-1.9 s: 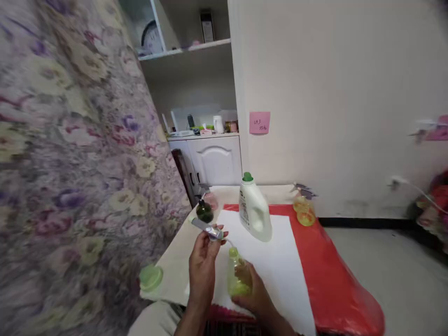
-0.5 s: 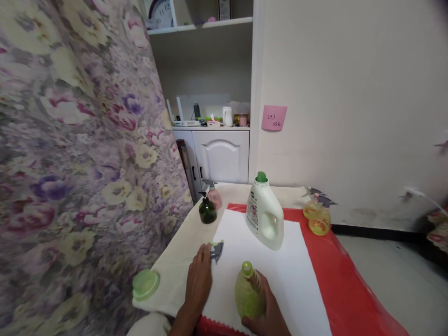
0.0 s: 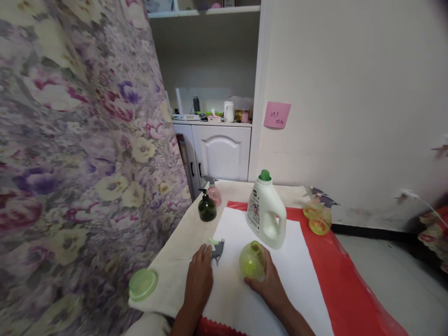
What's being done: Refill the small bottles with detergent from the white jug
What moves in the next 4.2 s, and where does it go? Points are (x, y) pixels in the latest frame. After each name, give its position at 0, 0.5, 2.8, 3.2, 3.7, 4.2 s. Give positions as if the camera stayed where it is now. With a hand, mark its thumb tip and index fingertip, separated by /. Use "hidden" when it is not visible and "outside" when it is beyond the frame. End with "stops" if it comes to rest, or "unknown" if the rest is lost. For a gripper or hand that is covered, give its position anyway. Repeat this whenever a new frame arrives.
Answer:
white detergent jug with green spout: (266, 212) (266, 212) (297, 240) (320, 272) (312, 275) (324, 277)
left hand: (203, 264)/(211, 247) (203, 263)/(210, 247) (199, 263)/(209, 247) (219, 252)/(222, 244) (252, 249)/(255, 241) (254, 250)/(256, 243)
right hand: (248, 280)/(257, 246) (248, 284)/(259, 244) (306, 225)/(317, 251) (327, 264)/(346, 287) (314, 279)/(333, 290) (312, 272)/(331, 283)

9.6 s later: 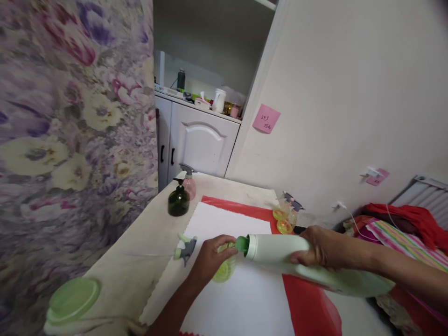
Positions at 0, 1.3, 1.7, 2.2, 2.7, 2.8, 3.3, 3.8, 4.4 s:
right hand: (293, 261)/(305, 261) (292, 262)/(310, 264) (293, 263)/(313, 266) (292, 263)/(315, 266) (293, 263)/(315, 266) (293, 263)/(316, 266) (294, 262)/(313, 266) (291, 260)/(315, 265) (292, 262)/(319, 265)

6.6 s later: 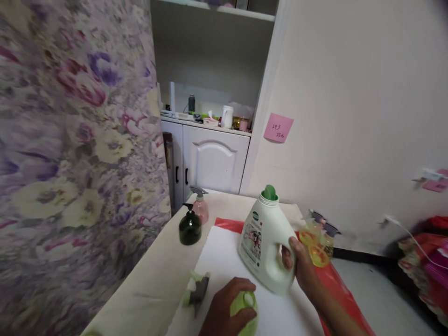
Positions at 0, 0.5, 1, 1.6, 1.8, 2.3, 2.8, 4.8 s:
translucent yellow-green bottle: (244, 314) (243, 311) (242, 317) (259, 327) outside (262, 335) (262, 334) outside
gray trigger spray head with tube: (198, 290) (198, 290) (198, 290) (199, 291) (198, 291) (207, 294) (254, 292) (284, 314)
left hand: (248, 315)/(254, 292) (249, 313)/(254, 288) (222, 275)/(231, 273) (175, 307)/(193, 290) (177, 305)/(192, 291) (192, 305)/(201, 288) (265, 325)/(246, 287) outside/(284, 311)
right hand: (290, 238)/(289, 263) (281, 241)/(277, 262) outside/(260, 292) outside/(265, 302) outside/(269, 313) outside/(269, 308) outside/(271, 310) outside/(270, 311)

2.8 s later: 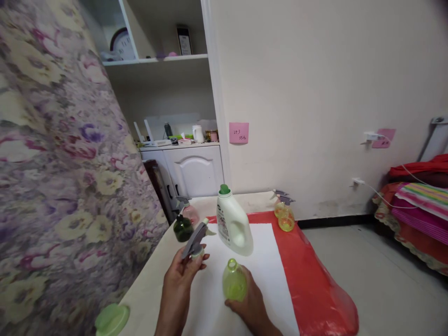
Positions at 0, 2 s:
gray trigger spray head with tube: (196, 241) (228, 255)
left hand: (202, 254)/(199, 244) (236, 266)/(233, 257)

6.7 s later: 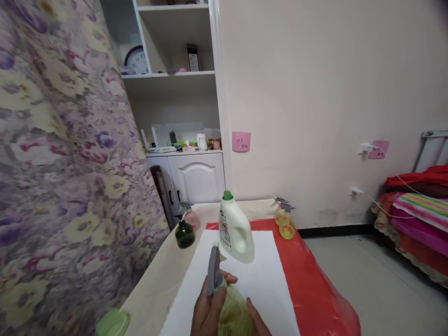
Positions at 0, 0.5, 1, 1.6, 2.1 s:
translucent yellow-green bottle: (234, 315) (238, 314) (238, 321) (239, 292) (237, 289)
gray trigger spray head with tube: (214, 270) (221, 272) (225, 273) (234, 260) (234, 260)
left hand: (226, 287)/(229, 281) (227, 288)/(234, 280) (229, 286)/(237, 280) (238, 269)/(238, 264) (225, 283)/(228, 271)

